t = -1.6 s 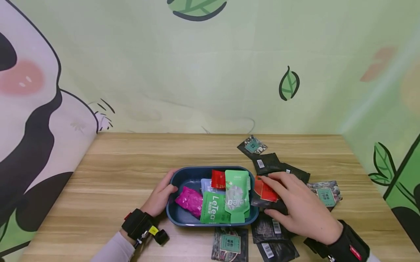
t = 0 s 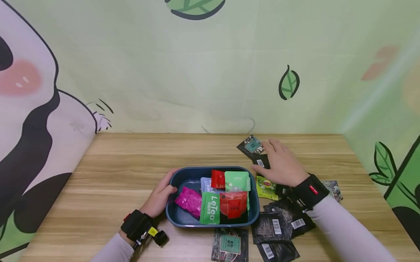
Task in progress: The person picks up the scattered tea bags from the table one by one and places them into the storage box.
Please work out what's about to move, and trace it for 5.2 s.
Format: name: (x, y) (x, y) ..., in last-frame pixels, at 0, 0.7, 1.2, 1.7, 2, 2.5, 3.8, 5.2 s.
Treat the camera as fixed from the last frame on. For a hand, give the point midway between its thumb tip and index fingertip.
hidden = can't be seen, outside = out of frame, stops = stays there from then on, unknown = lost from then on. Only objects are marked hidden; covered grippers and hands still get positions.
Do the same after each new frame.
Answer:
black tea bag with barcode: (262, 162) (260, 162) (261, 161) (247, 175) (236, 196) (232, 208) stops
right hand: (252, 153) (250, 156) (251, 154) (236, 171) (225, 191) (222, 202) (277, 167) (286, 170)

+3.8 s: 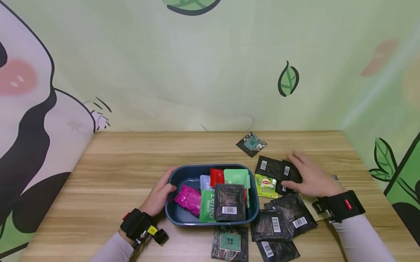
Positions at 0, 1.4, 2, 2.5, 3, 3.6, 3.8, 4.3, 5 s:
black tea bag with barcode: (293, 172) (297, 170) (299, 166) (270, 171) (231, 199) (227, 198) (229, 209) stops
right hand: (277, 165) (286, 167) (290, 162) (261, 166) (225, 192) (224, 189) (227, 186) (251, 161) (259, 162)

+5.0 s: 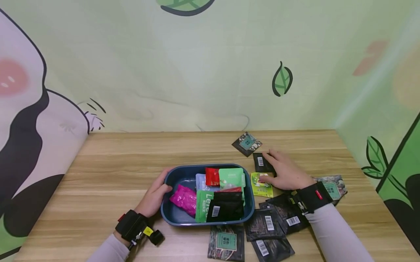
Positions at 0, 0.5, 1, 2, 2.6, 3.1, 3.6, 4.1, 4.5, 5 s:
black and orange tea bag: (264, 162) (265, 167) (264, 168) (236, 178) (226, 212) stops
small black tea bag with barcode: (284, 179) (284, 179) (284, 179) (284, 179) (284, 179) (284, 179) (284, 179) (284, 176) (284, 174) (283, 171)
right hand: (255, 162) (257, 165) (260, 166) (244, 172) (228, 182) (248, 164) (268, 158) (272, 167) (273, 168) (274, 162)

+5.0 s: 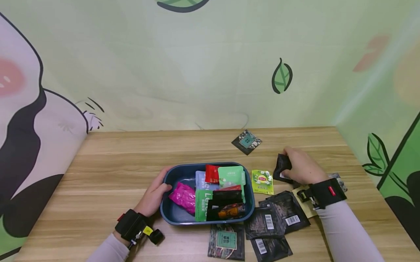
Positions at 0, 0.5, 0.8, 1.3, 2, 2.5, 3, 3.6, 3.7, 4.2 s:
small black tea bag with barcode: (283, 169) (277, 155) (264, 158) (239, 173) (193, 192) (170, 198) stops
right hand: (274, 161) (271, 150) (260, 154) (237, 169) (199, 184) (196, 171) (223, 174) (250, 207) (250, 211) (249, 218)

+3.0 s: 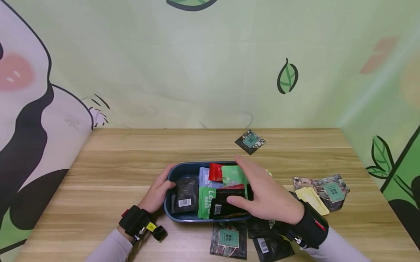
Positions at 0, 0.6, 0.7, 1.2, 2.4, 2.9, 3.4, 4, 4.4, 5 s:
dark patterned tea bag with barcode: (261, 228) (261, 228) (261, 228) (265, 223) (252, 185) (201, 191) (193, 200) stops
dark patterned tea bag with barcode: (293, 208) (293, 208) (293, 208) (293, 208) (293, 208) (293, 208) (293, 208) (293, 208) (293, 208) (297, 217)
right hand: (228, 173) (254, 207) (253, 210) (252, 217) (242, 184) (195, 192) (200, 194) (253, 186) (280, 200) (281, 211)

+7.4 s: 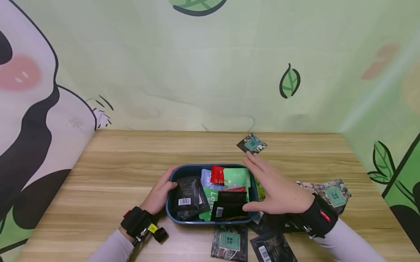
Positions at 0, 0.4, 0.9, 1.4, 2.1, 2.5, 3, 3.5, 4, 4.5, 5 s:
patterned tea bag with teal label: (334, 196) (334, 196) (332, 194) (337, 196) (322, 182) (273, 178) (207, 193) (192, 197) stops
right hand: (239, 178) (279, 176) (312, 182) (317, 184) (305, 166) (260, 162) (200, 177) (185, 177) (225, 173) (275, 185) (278, 207)

